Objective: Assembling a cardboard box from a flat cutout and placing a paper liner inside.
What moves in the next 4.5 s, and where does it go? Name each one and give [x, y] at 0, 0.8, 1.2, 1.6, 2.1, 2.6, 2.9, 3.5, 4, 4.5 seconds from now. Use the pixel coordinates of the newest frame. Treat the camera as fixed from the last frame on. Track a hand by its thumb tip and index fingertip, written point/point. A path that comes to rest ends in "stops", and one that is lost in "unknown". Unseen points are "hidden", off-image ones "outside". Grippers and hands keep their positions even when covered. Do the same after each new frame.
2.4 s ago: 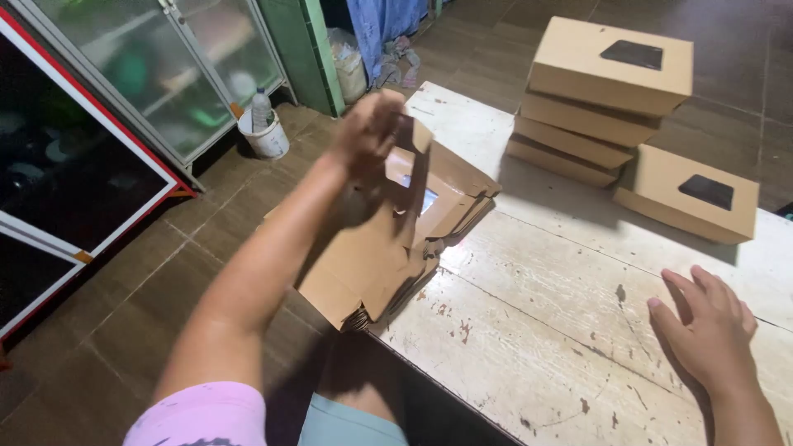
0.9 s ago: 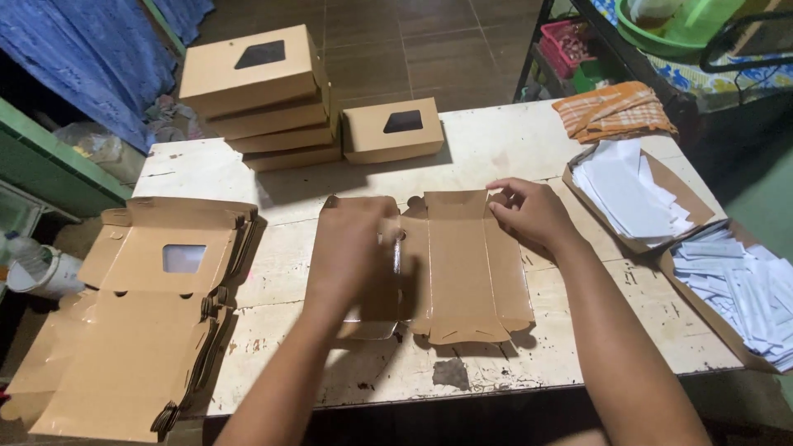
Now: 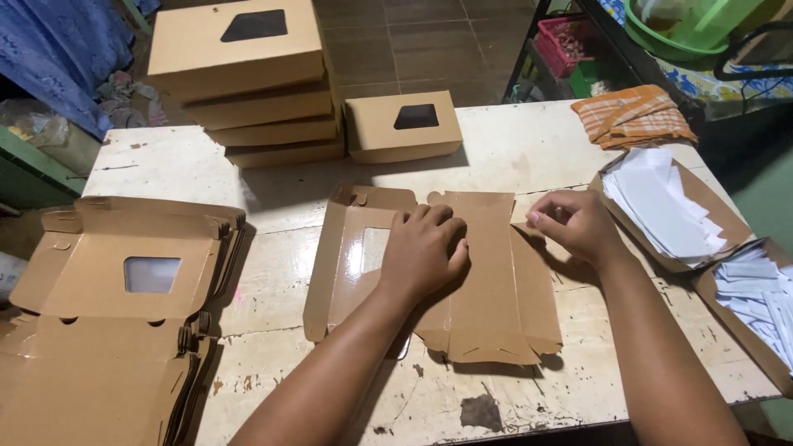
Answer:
flat brown cardboard box cutout with window: [434, 278] [435, 277] [435, 277] [435, 275] [433, 275] [432, 279] [435, 278] [436, 278] [452, 296] [445, 299]
left hand: [463, 245]/[461, 227] [457, 236]/[459, 232] [457, 236]/[459, 233] [456, 237]/[459, 218] [462, 236]/[457, 178] [467, 232]/[454, 172] [472, 231]/[458, 176] [474, 233]/[461, 177] [454, 262]/[468, 200] [444, 261]/[424, 208]
right hand: [529, 218]/[527, 218] [516, 229]/[521, 231] [526, 221]/[518, 211] [522, 219]/[506, 184] [520, 218]/[501, 191] [498, 228]/[497, 218] [477, 248]/[478, 243] [474, 256]/[474, 234] [511, 240]/[497, 212] [488, 246]/[483, 231]

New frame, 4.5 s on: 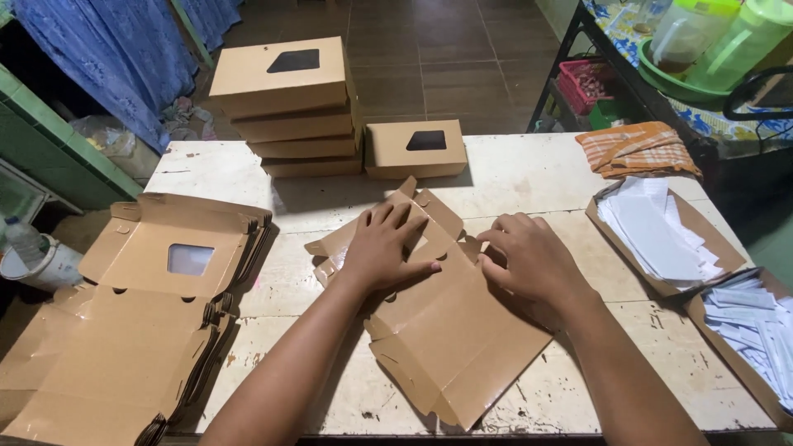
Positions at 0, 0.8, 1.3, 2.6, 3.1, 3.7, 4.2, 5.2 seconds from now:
flat brown cardboard box cutout with window: [440, 304] [433, 304] [439, 311] [436, 324] [436, 328] [461, 321] stops
left hand: [440, 267]/[427, 220] [434, 252]/[430, 222] [438, 257]/[439, 225] [420, 261]/[440, 225] [430, 259]/[450, 231] [429, 257]/[441, 246] [436, 265]/[456, 256] [413, 237]/[422, 190]
right hand: [483, 257]/[480, 244] [448, 284]/[458, 271] [483, 272]/[468, 250] [463, 253]/[457, 242] [457, 262]/[457, 244] [493, 224]/[505, 223] [482, 230]/[493, 239] [526, 226]/[517, 206]

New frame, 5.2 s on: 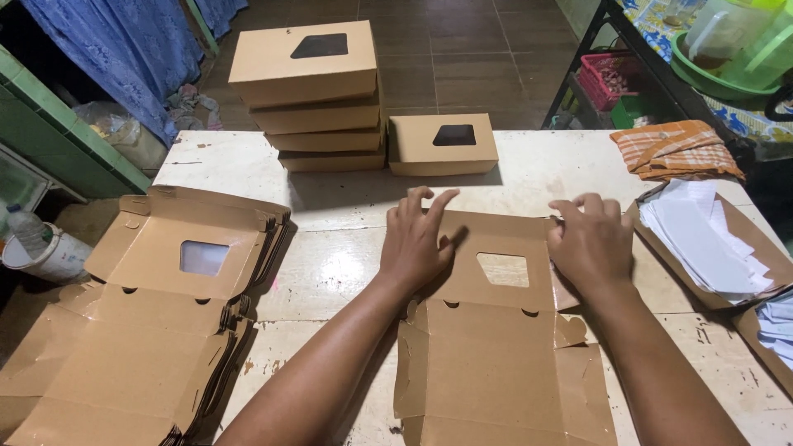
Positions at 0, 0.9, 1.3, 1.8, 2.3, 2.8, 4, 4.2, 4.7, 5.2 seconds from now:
left hand: [442, 239]/[454, 189] [441, 225]/[448, 188] [436, 231]/[447, 225] [438, 235]/[442, 237] [440, 233]/[447, 234] [434, 226]/[439, 204] [464, 255]/[468, 232] [466, 253]/[467, 233] [454, 247]/[458, 196] [435, 249]/[436, 217]
right hand: [563, 229]/[553, 207] [498, 250]/[507, 219] [505, 251]/[510, 230] [494, 263]/[506, 259] [505, 245]/[498, 232] [531, 229]/[529, 204] [531, 231]/[528, 203] [509, 246]/[509, 212] [483, 335]/[478, 267] [461, 307]/[481, 244]

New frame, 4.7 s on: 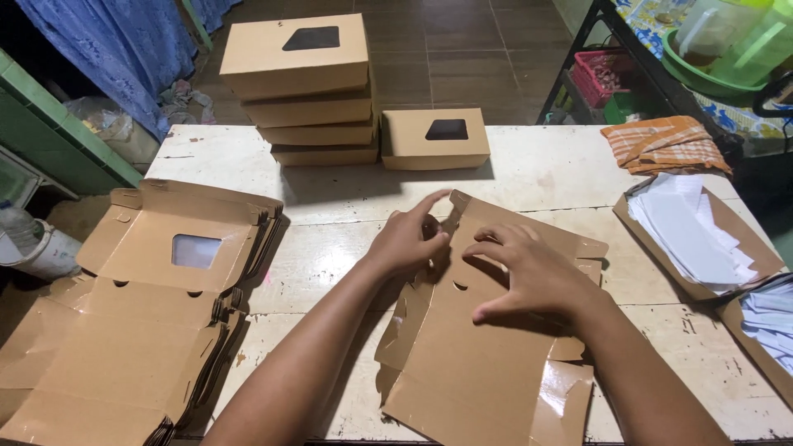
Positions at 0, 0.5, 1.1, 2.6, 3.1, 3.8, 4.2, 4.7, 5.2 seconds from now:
flat brown cardboard box cutout with window: [489, 325] [481, 310] [480, 293] [487, 297] [509, 283] [524, 279] [517, 277] [518, 263] [522, 265]
left hand: [445, 242]/[449, 191] [426, 244]/[428, 212] [452, 251]/[456, 248] [442, 237]/[453, 195] [455, 242]/[474, 209] [449, 263]/[471, 225] [440, 223]/[448, 190] [406, 219]/[415, 191] [406, 229]/[410, 228]
right hand: [473, 328]/[468, 261] [452, 300]/[472, 238] [460, 278]/[496, 231] [455, 314]/[452, 259] [468, 292]/[490, 254] [483, 256]/[517, 260] [456, 263]/[466, 261] [444, 303]/[451, 227] [455, 317]/[453, 238]

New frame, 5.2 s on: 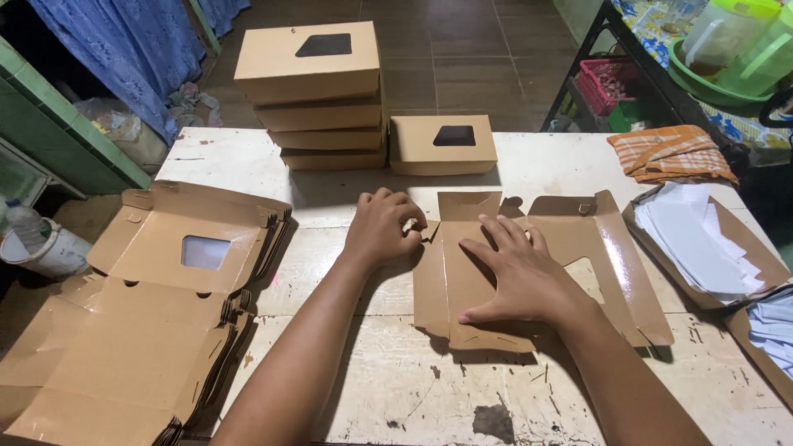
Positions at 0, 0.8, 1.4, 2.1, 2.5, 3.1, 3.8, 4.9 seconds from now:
left hand: [414, 235]/[418, 233] [423, 212]/[421, 168] [424, 234]/[441, 218] [433, 262]/[475, 225] [433, 241]/[437, 235] [435, 240]/[450, 231] [436, 234]/[440, 223] [466, 274]/[446, 268]
right hand: [463, 324]/[461, 245] [451, 341]/[446, 252] [457, 333]/[443, 247] [498, 295]/[487, 239] [469, 338]/[477, 245] [445, 345]/[467, 247] [500, 299]/[493, 243] [492, 278]/[479, 241]

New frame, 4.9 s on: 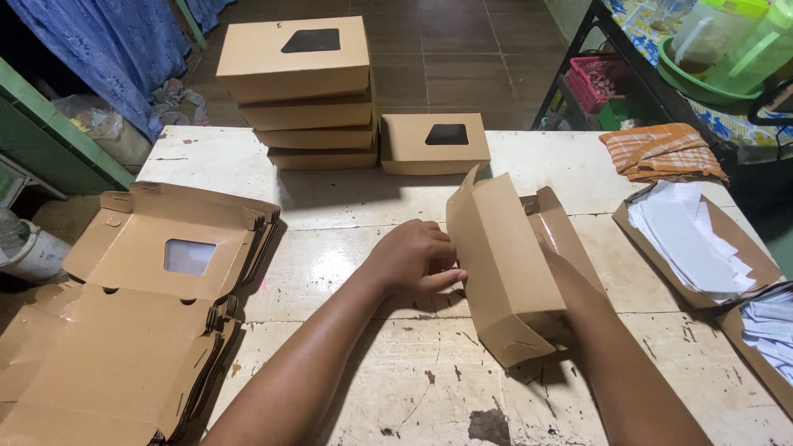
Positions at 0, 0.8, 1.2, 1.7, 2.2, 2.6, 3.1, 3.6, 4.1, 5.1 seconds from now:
flat brown cardboard box cutout with window: [520, 270] [558, 262] [523, 277] [463, 333] [472, 338] [478, 321] [465, 314] [434, 300] [419, 288] [413, 296]
left hand: [462, 277]/[441, 271] [480, 292]/[506, 262] [419, 220]/[435, 176] [384, 186]/[412, 159] [402, 234]/[424, 213] [417, 237]/[430, 215] [444, 302]/[425, 248] [466, 319]/[422, 248] [468, 274]/[456, 219] [477, 248]/[479, 231]
right hand: [486, 279]/[474, 242] [494, 280]/[478, 243] [500, 276]/[482, 240] [466, 349]/[461, 321] [469, 327]/[472, 309] [488, 310]/[477, 284] [498, 295]/[485, 276] [508, 248]/[512, 215] [512, 244]/[504, 235] [534, 217]/[499, 225]

